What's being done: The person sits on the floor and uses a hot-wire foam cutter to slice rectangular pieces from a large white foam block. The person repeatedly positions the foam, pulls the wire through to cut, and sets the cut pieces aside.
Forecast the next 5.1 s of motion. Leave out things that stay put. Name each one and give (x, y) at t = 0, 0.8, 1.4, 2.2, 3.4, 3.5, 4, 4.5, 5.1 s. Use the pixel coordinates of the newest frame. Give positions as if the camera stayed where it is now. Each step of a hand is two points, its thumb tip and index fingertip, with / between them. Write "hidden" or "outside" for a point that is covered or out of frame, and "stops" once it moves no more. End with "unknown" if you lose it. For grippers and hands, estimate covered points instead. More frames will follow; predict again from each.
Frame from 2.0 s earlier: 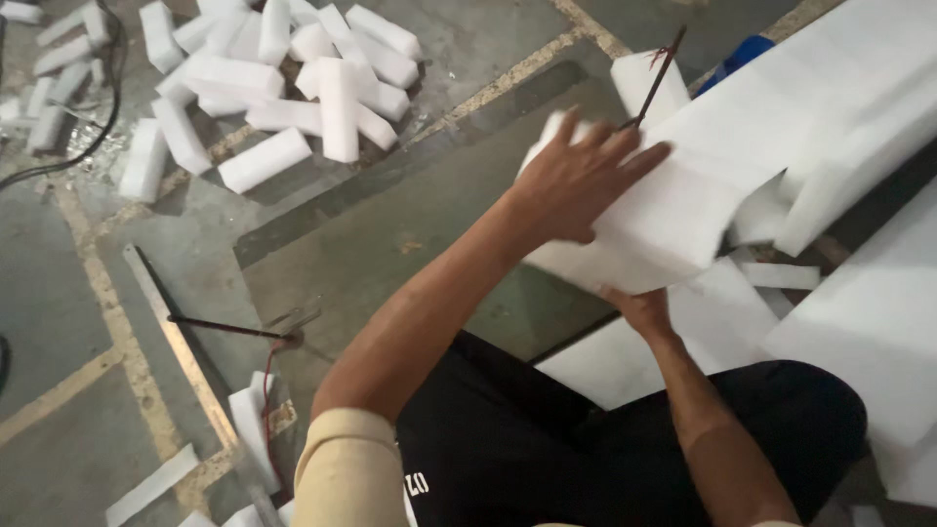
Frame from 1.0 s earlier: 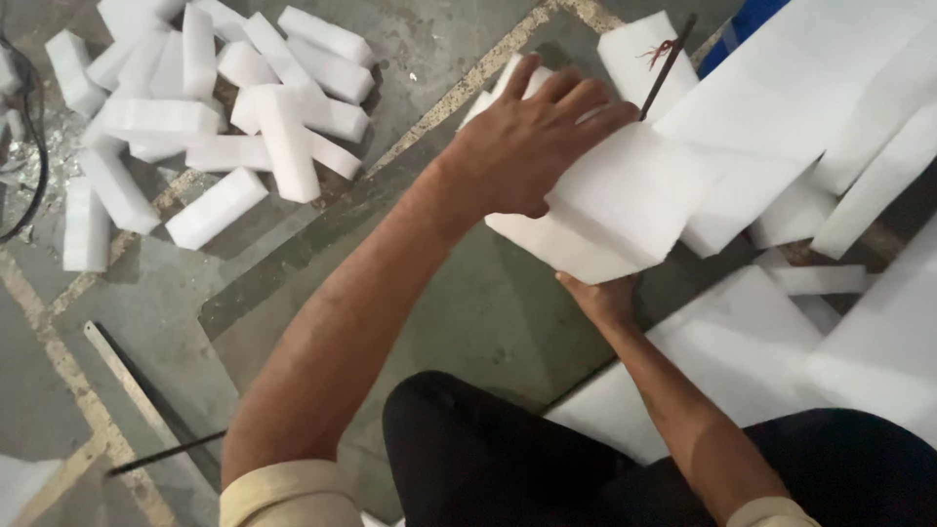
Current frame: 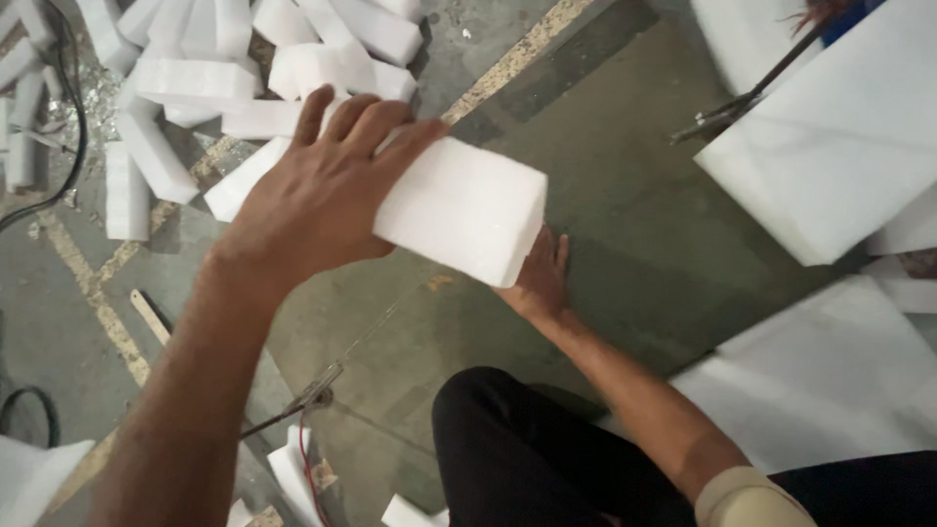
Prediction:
white foam block: (439, 202) (368, 243) (313, 269) (212, 235) (31, 366) (170, 399) (685, 313) (699, 296) (720, 284)
left hand: (389, 248)/(438, 122) (319, 292)/(347, 168) (246, 325)/(249, 202) (152, 314)/(54, 205) (76, 465)/outside (172, 483)/outside (657, 342)/(729, 295) (672, 360)/(751, 273) (736, 373)/(803, 260)
right hand: (483, 274)/(519, 221) (442, 287)/(476, 239) (409, 307)/(440, 246) (480, 327)/(483, 307) (252, 188)/(208, 105) (400, 368)/(341, 235) (684, 360)/(725, 300) (671, 348)/(692, 310) (678, 342)/(709, 305)

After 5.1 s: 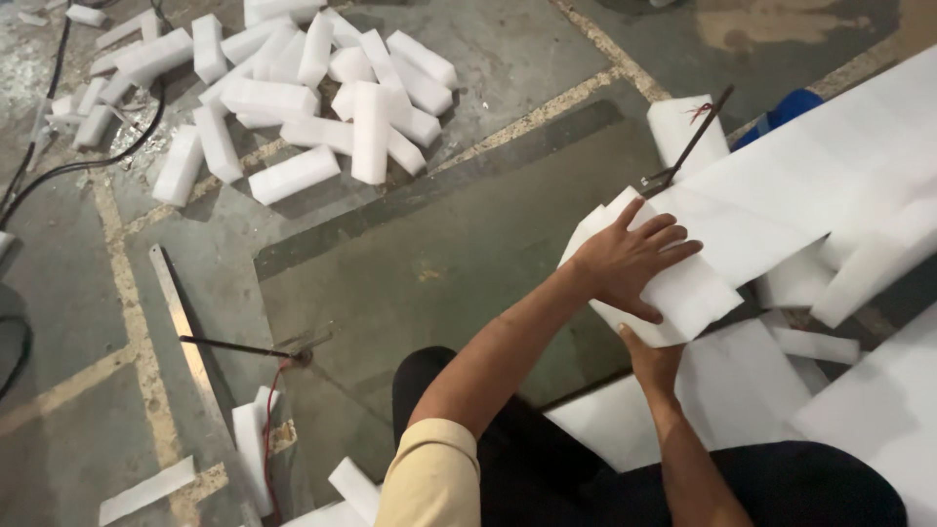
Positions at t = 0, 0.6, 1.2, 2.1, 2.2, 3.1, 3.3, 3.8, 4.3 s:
white foam block: (651, 271) (636, 239) (606, 212) (476, 211) (474, 211) (431, 213) (416, 215) (403, 203) (382, 196)
left hand: (652, 322)/(699, 241) (629, 282)/(675, 206) (598, 248)/(638, 174) (479, 246)/(497, 168) (474, 246)/(491, 169) (435, 244)/(447, 167) (419, 246)/(431, 169) (400, 244)/(399, 165) (356, 232)/(330, 156)
right hand: (620, 327)/(646, 301) (598, 306)/(624, 284) (574, 283)/(594, 260) (483, 271)/(519, 234) (479, 275)/(518, 237) (454, 274)/(491, 235) (443, 278)/(481, 236) (456, 291)/(475, 258) (430, 249)/(436, 163)

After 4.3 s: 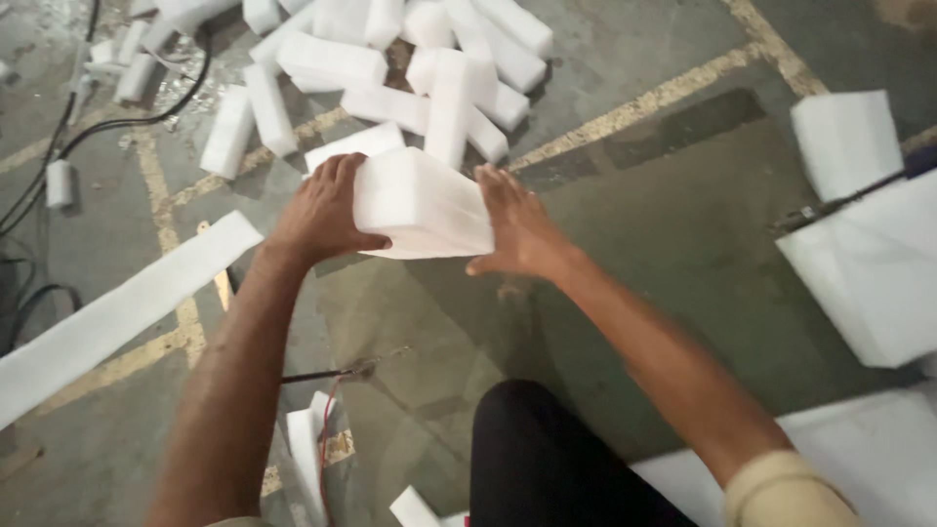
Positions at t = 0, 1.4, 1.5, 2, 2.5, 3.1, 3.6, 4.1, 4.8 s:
white foam block: (417, 205) (661, 368) (676, 358) (688, 353) (716, 342) (706, 287) (664, 249) (607, 233) (521, 229)
left hand: (385, 247)/(358, 154) (645, 391)/(687, 336) (681, 365)/(719, 331) (676, 401)/(737, 345) (706, 412)/(766, 351) (719, 315)/(763, 291) (644, 213)/(679, 199) (576, 201)/(615, 183) (484, 221)/(525, 187)
right hand: (468, 268)/(483, 169) (671, 423)/(757, 355) (673, 404)/(757, 359) (677, 401)/(734, 374) (684, 384)/(765, 384) (669, 331)/(730, 317) (643, 300)/(687, 280) (587, 279)/(636, 248) (521, 271)/(568, 232)

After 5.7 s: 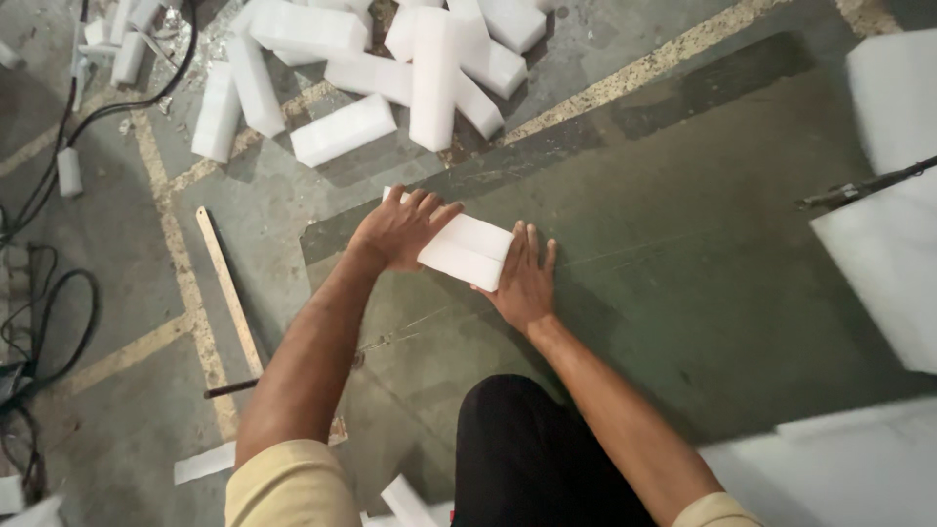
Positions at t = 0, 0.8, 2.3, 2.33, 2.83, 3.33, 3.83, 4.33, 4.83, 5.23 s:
white foam block: (457, 246) (517, 258) hidden hidden hidden hidden hidden hidden hidden hidden
long white foam sheets: hidden hidden outside outside outside outside outside outside (819, 375) (790, 287)
small white foam bar: hidden hidden hidden hidden (406, 385) (419, 293) (226, 150) stops
left hand: (430, 267)/(455, 205) (522, 328)/(444, 198) (622, 458)/(600, 429) (621, 453)/(599, 425) (549, 466)/(548, 440) (359, 306)/(395, 261) (399, 229)/(328, 136) outside/(694, 377) outside/(565, 402) (590, 475)/(565, 382)
right hand: (472, 288)/(517, 231) (575, 344)/(624, 264) outside outside outside unknown

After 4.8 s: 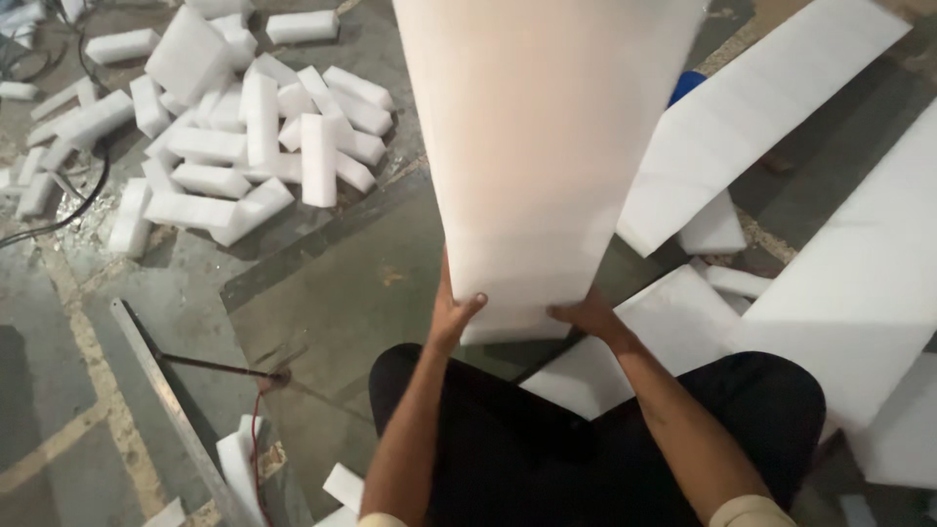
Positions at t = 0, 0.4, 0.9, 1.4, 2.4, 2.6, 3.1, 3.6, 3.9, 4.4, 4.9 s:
long white foam sheets: (534, 146) (523, 130) (500, 145) (529, 149) (600, 134) (607, 133) (583, 122) (549, 119) (403, 107) (304, 103) (244, 133)
left hand: (485, 294)/(450, 243) (477, 290)/(456, 260) (483, 293)/(459, 256) (466, 257)/(441, 188) (486, 232)/(484, 169) (490, 230)/(492, 154) (476, 209)/(482, 141) (445, 197)/(450, 152) (399, 194)/(400, 166) (356, 203)/(357, 177) (310, 230)/(313, 204)
right hand: (547, 306)/(562, 268) (549, 303)/(565, 267) (543, 313)/(550, 274) (542, 301)/(551, 270) (551, 284)/(572, 255) (553, 283)/(569, 260) (533, 274)/(550, 249) (513, 270)/(534, 237) (476, 258)/(504, 220) (439, 256)/(468, 218) (413, 267)/(438, 228)

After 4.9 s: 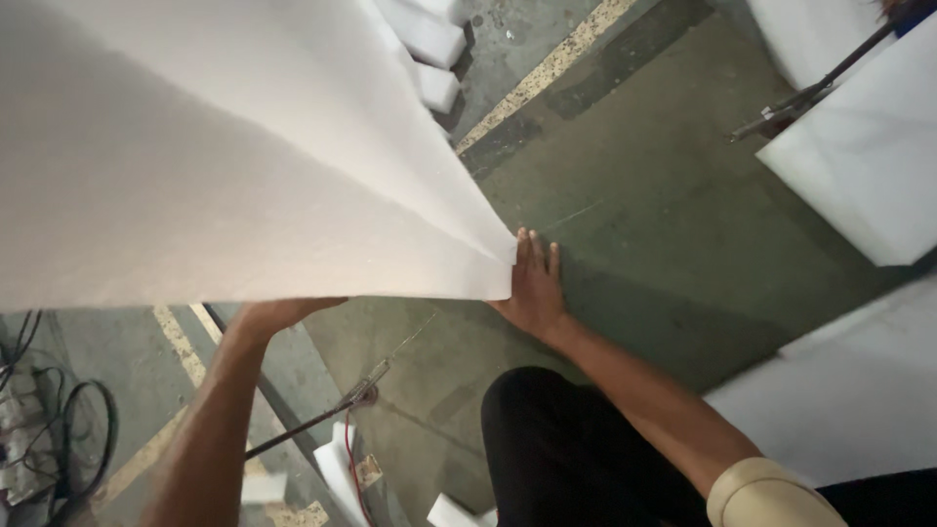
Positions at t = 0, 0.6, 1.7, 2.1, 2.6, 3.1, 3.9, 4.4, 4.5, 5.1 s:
long white foam sheets: (234, 168) (182, 189) (74, 235) (2, 263) outside (745, 57) (866, 99) outside outside (925, 86)
pair of white foam slices: hidden hidden hidden (405, 241) (306, 164) (174, 62) stops
left hand: (348, 287)/(344, 250) (317, 298)/(313, 274) (274, 314)/(254, 287) (185, 327)/(164, 312) (96, 398)/(74, 373) (560, 403)/(493, 265) (634, 320)/(611, 211) (716, 281)/(727, 132) (731, 268)/(751, 110) (695, 211)/(716, 80)
right hand: (483, 292)/(510, 236) (460, 299)/(483, 236) (416, 278)/(367, 188) (414, 254)/(383, 160) (266, 214)/(207, 80) (708, 336)/(744, 245) (692, 324)/(717, 277) (730, 301)/(753, 270) (739, 305)/(767, 269) (700, 285)/(743, 253)

